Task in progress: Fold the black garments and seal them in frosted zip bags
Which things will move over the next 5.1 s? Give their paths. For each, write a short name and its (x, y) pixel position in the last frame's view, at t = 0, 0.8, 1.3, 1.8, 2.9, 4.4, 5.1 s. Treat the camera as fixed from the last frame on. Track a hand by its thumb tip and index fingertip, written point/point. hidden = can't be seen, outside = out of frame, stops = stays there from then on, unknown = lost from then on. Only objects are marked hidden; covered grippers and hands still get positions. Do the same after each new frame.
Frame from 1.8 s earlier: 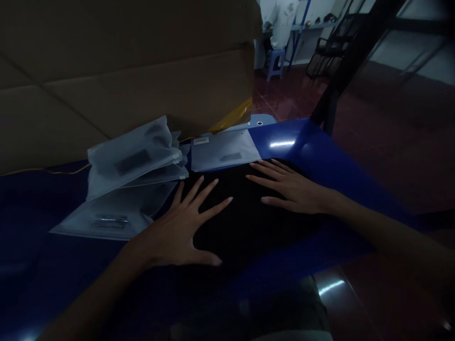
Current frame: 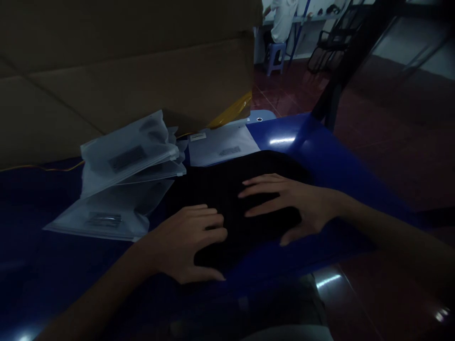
black garment: (238, 207) (241, 198) (241, 199) (235, 213) (239, 200) (249, 196) (231, 206)
left hand: (229, 280)/(220, 247) (207, 261)/(200, 261) (201, 257)/(195, 261) unknown
right hand: (281, 242)/(250, 216) (303, 237)/(272, 211) (297, 213)/(291, 211) (284, 184)/(277, 178) (259, 196)/(241, 180) (281, 174)/(277, 166) (269, 208)/(239, 184)

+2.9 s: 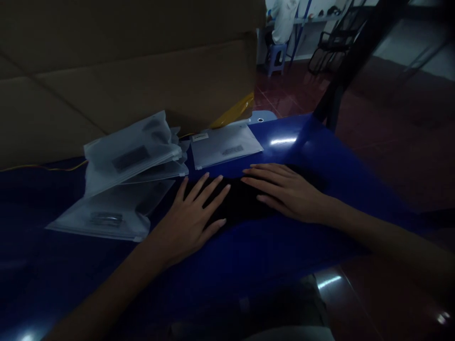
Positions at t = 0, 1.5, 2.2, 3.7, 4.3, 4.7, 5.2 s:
black garment: (240, 200) (250, 196) (233, 207) (253, 200) (243, 216) (241, 214) (259, 177)
left hand: (224, 219)/(230, 188) (221, 220)/(231, 189) (220, 209)/(212, 164) (227, 225)/(241, 208) (228, 216)/(238, 182) (232, 227)/(238, 185) (219, 200)/(211, 167)
right hand: (260, 197)/(243, 180) (283, 175)/(278, 166) (271, 208)/(241, 184) (263, 179)/(260, 163) (264, 241)/(248, 226) (254, 245)/(246, 216) (272, 184)/(248, 170)

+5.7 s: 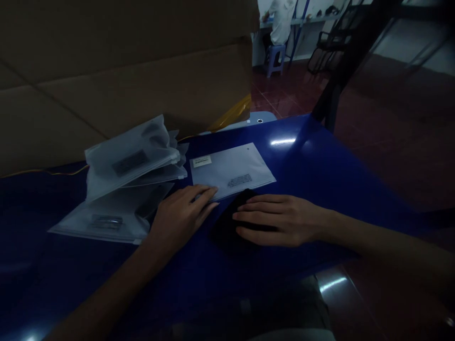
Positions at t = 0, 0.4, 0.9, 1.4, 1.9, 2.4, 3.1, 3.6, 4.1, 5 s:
black garment: (238, 220) (238, 220) (234, 220) (239, 211) (245, 214) (252, 202) (242, 198) (238, 188) (245, 189) (235, 181)
frosted zip bag: (230, 170) (229, 170) (233, 171) (234, 175) (234, 178) (244, 187) (242, 192) (240, 183) (247, 185) (236, 178)
left hand: (213, 201)/(216, 189) (205, 199)/(215, 192) (214, 204)/(220, 195) (219, 207)/(225, 200) (222, 210)/(227, 208) (232, 223)/(237, 225) (229, 224)/(238, 226) (225, 213)/(227, 204) (227, 225)/(237, 218) (227, 215)/(235, 217)
right hand: (253, 230)/(238, 233) (251, 225)/(236, 224) (251, 224)/(234, 221) (265, 193)/(235, 184) (264, 197)/(240, 192) (275, 193)/(267, 198) (262, 195)/(243, 184) (246, 216)/(240, 193) (244, 236)/(239, 233) (254, 196)/(254, 200)

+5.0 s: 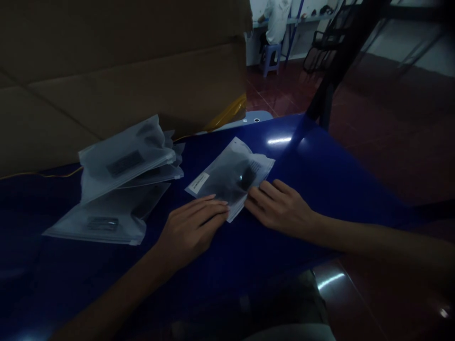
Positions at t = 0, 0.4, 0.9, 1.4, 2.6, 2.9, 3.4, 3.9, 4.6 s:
black garment: (231, 180) (229, 185) (224, 197) (225, 200) (225, 196) (224, 199) (140, 146) (129, 145) (117, 144)
frosted zip bag: (232, 177) (232, 178) (222, 194) (224, 195) (224, 191) (222, 194) (140, 141) (118, 130) (114, 144)
left hand: (224, 214)/(232, 215) (216, 210)/(223, 213) (229, 223)/(223, 182) unknown
right hand: (251, 195)/(251, 198) (281, 167)/(277, 174) (257, 214)/(245, 204) (240, 226)/(227, 182) (244, 212)/(228, 183) (246, 215)/(228, 181) (246, 201)/(233, 172) (241, 208)/(227, 189) (225, 203)/(222, 172)

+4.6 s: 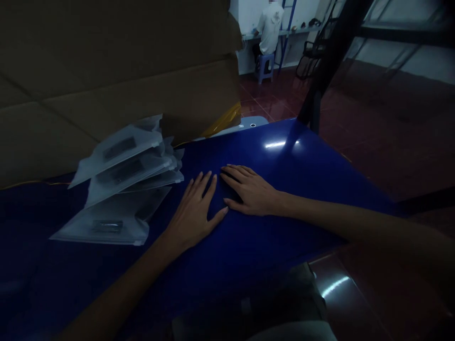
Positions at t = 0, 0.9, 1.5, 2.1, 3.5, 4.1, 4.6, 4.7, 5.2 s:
black garment: (122, 152) (122, 152) (122, 152) (136, 150) (207, 183) (229, 171) (224, 170) (224, 170) (225, 178)
frosted zip bag: (119, 152) (119, 152) (119, 152) (133, 148) (207, 178) (229, 168) (224, 168) (224, 169) (225, 173)
left hand: (227, 209)/(219, 176) (222, 212)/(221, 182) (215, 206)/(224, 185) (178, 178)/(168, 154) (217, 207)/(226, 209) (196, 190)/(203, 190) (200, 192)/(203, 188) (200, 191)/(204, 190) (211, 200)/(218, 197)
right hand: (223, 204)/(220, 175) (230, 206)/(221, 178) (230, 206)/(221, 179) (230, 206)/(220, 179) (236, 206)/(238, 212) (260, 181)/(264, 183) (246, 189)/(247, 183) (243, 195)/(236, 190) (237, 189)/(225, 174)

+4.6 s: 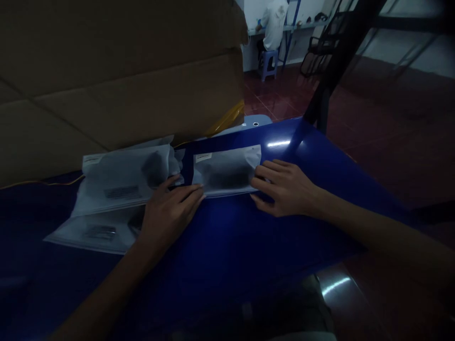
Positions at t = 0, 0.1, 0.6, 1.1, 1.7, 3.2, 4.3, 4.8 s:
black garment: (227, 173) (227, 174) (228, 181) (230, 196) (230, 215) (232, 196) (232, 189) (225, 190)
frosted zip bag: (227, 171) (227, 172) (228, 177) (227, 173) (225, 171) (220, 152) stops
left hand: (202, 196)/(205, 191) (201, 195)/(205, 194) (213, 205)/(220, 203) (208, 199)/(218, 189) (200, 203)/(213, 196) (215, 204)/(220, 180) (201, 202)/(198, 190) (190, 198)/(195, 189)
right hand: (250, 194)/(251, 187) (248, 201)/(240, 195) (240, 193)/(228, 177) (237, 212)/(230, 198) (246, 233)/(230, 221) (236, 213)/(233, 186) (276, 161)/(266, 146) (254, 180)/(250, 170)

